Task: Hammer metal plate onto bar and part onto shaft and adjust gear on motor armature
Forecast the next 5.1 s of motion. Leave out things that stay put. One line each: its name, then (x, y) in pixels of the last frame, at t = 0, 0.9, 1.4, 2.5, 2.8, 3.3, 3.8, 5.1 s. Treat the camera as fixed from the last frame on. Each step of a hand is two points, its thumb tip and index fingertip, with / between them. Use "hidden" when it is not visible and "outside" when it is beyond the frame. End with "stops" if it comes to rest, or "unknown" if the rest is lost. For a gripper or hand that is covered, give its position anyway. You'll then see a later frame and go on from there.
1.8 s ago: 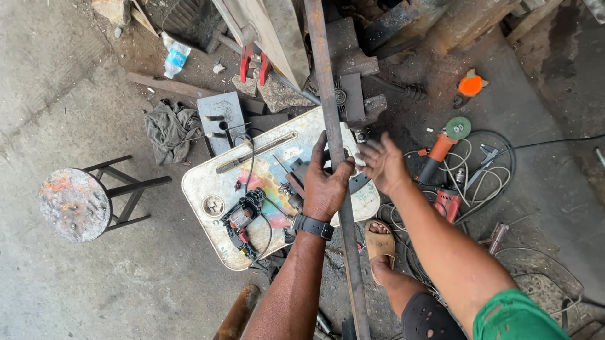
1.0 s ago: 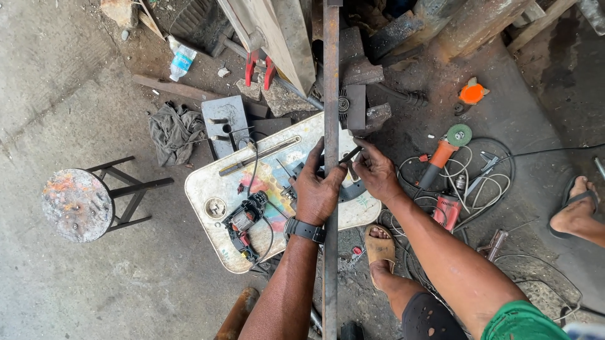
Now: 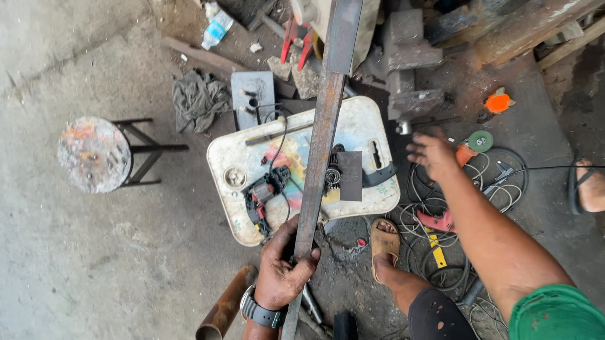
long rusty U-shaped steel bar: (323, 132) outside outside outside outside outside outside outside
small rectangular metal plate: (351, 176) outside outside outside outside outside outside outside
motor armature with fan and bearing: (333, 173) outside outside outside outside outside outside outside
left hand: (316, 250)/(306, 219) outside outside outside outside outside outside outside
right hand: (415, 139)/(421, 130) outside/(257, 332) outside outside outside outside outside outside

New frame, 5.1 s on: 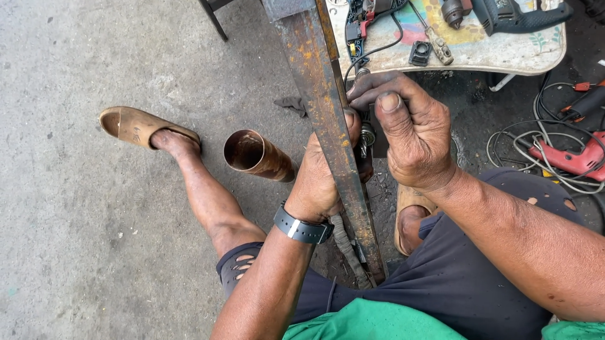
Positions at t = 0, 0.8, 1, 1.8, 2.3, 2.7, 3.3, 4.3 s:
long rusty U-shaped steel bar: (323, 109) (335, 119) (341, 116) (307, 99) (210, 109) (189, 128) (189, 140) (160, 160)
small rectangular metal plate: (378, 127) (368, 123) (367, 117) (365, 102) (300, 128) (289, 142) (295, 155) (302, 164)
motor armature with fan and bearing: (364, 109) (359, 129) (362, 124) (341, 88) (283, 104) (273, 117) (278, 128) (284, 134)
silver ball-peen hammer: (356, 236) (356, 236) (356, 236) (356, 236) (359, 206) (362, 222) (370, 156) (381, 187)
left hand: (364, 129)/(339, 144) (350, 119)/(356, 118) (356, 118)/(356, 115) (333, 93)/(333, 108) (285, 123)/(292, 113) (277, 143)/(282, 130) (268, 147)/(276, 123) (280, 165)/(283, 133)
right hand: (386, 98)/(359, 104) (373, 88)/(355, 97) (371, 82)/(359, 92) (432, 50)/(386, 50) (348, 208)/(364, 207) (348, 221)/(365, 217) (358, 148)/(364, 150) (357, 206)/(348, 173)

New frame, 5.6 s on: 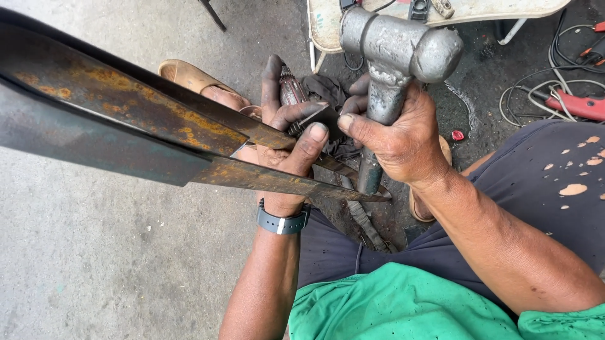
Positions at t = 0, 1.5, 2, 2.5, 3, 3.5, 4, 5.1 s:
long rusty U-shaped steel bar: (194, 146) (199, 120) (179, 116) (192, 130) (195, 130) (194, 124) (206, 113) (233, 106)
small rectangular metal plate: (320, 121) (334, 105) (317, 107) (327, 118) (324, 122) (327, 119) (333, 111) (351, 111)
motor armature with fan and bearing: (293, 94) (295, 76) (280, 81) (291, 88) (289, 90) (291, 91) (309, 85) (316, 81)
silver ball-peen hammer: (388, 90) (381, 190) (404, 160) (416, 146) (386, 160) (390, 156) (404, 153) (452, 127)
left hand: (320, 129)/(322, 110) (316, 100)/(315, 102) (295, 103)/(298, 100) (308, 113)/(311, 115) (310, 117)/(313, 120) (312, 114)/(310, 112) (294, 108)/(323, 102) (339, 105)/(342, 104)
right hand: (341, 119)/(354, 93) (386, 151)/(364, 169) (412, 124)/(387, 146) (417, 123)/(397, 138) (380, 143)/(372, 158) (385, 137)/(374, 152) (397, 138)/(385, 148) (462, 109)/(434, 114)

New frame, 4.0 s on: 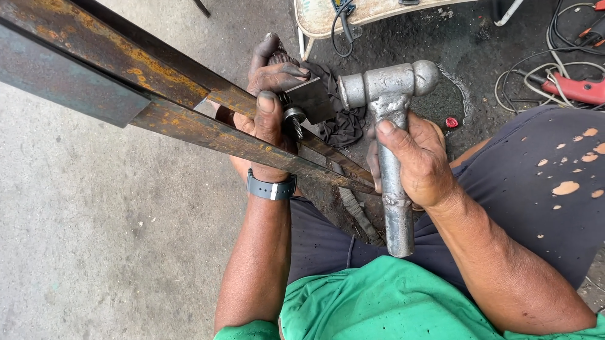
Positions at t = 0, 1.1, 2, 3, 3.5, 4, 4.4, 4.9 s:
long rusty U-shaped steel bar: (170, 104) (201, 96) (184, 109) (220, 111) (161, 222) (282, 308) (371, 300) (318, 154)
small rectangular metal plate: (311, 99) (331, 98) (313, 107) (362, 128) (355, 207) (393, 275) (431, 277) (425, 223)
motor armature with fan and bearing: (284, 71) (292, 66) (282, 77) (341, 87) (353, 148) (393, 207) (431, 204) (447, 162)
silver ball-peen hammer: (393, 142) (441, 114) (389, 134) (434, 117) (415, 180) (448, 160) (468, 141) (499, 148)
left hand: (266, 97)/(302, 89) (318, 93)/(322, 91) (300, 104)/(302, 90) (286, 143)/(318, 62) (291, 194)/(326, 142) (301, 231)/(351, 193) (363, 239)/(401, 181) (362, 181)/(370, 153)
right hand: (383, 126)/(372, 137) (450, 93)/(422, 100) (374, 121)/(374, 136) (388, 137)/(400, 114) (373, 214)/(376, 181) (466, 158)/(441, 129) (486, 175)/(456, 132) (506, 143)/(499, 103)

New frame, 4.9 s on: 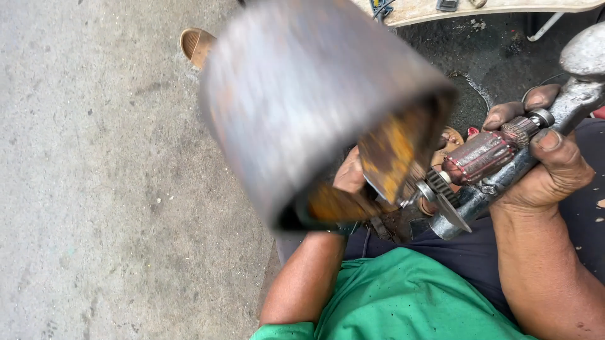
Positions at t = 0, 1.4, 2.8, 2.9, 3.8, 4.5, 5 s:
long rusty U-shaped steel bar: (350, 142) (345, 65) (482, 35) (493, 31) (466, 30) (505, 58) (459, 51)
small rectangular metal plate: (452, 213) (399, 125) (512, 121) (523, 120) (511, 54) (512, 67) (513, 75)
motor armature with fan and bearing: (480, 157) (456, 95) (556, 79) (565, 78) (499, 17) (488, 24) (499, 41)
silver ball-peen hammer: (534, 146) (519, 114) (576, 104) (579, 107) (587, 92) (573, 93) (563, 97)
left hand: (391, 170)/(400, 146) (426, 147)/(368, 110) (449, 138)/(449, 99) (455, 138)/(453, 94) (452, 103)/(461, 88) (436, 107)/(433, 76) (468, 98)/(470, 81)
right hand: (542, 141)/(538, 104) (517, 103)/(525, 84) outside outside (562, 86)/(583, 71) (536, 88)/(557, 75) (525, 91)/(550, 75)

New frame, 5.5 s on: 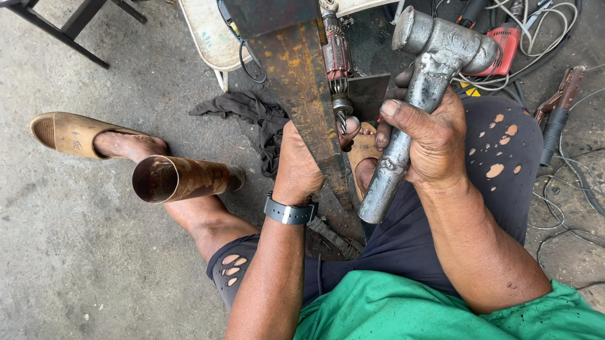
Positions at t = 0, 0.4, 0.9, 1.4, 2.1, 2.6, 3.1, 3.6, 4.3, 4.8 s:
long rusty U-shaped steel bar: (302, 90) (306, 87) (313, 73) (343, 39) outside (92, 156) (51, 201) (64, 205) (88, 179) (84, 157)
small rectangular metal plate: (368, 97) (367, 96) (372, 90) (385, 81) (264, 109) (164, 133) (115, 167) (125, 205) (138, 174) (131, 147)
motor armature with fan and bearing: (336, 59) (338, 58) (343, 54) (363, 64) (242, 95) (136, 121) (85, 165) (99, 204) (115, 173) (111, 143)
silver ball-peen hammer: (421, 99) (419, 100) (416, 100) (422, 102) (467, 95) (372, 121) (225, 161) (196, 167) (206, 121) (209, 131)
rusty steel pipe: (185, 179) (185, 179) (185, 179) (185, 179) (185, 179) (185, 179) (185, 179) (173, 175) (183, 139) (180, 150)
left hand: (357, 123)/(337, 132) (358, 128)/(349, 125) (350, 135)/(350, 151) (365, 159)/(330, 126) outside (105, 214)/(91, 232) (79, 251)/(80, 257) (88, 295)/(88, 285) (107, 256)/(110, 246) (98, 218)/(104, 215)
right hand: (386, 107)/(398, 84) (386, 107)/(396, 84) (386, 102)/(396, 83) (393, 100)/(401, 77) (470, 70)/(464, 66) (352, 117)/(361, 106) (197, 169)/(214, 154) (179, 180)/(181, 171) (191, 135)/(196, 112) (177, 128)/(193, 122)

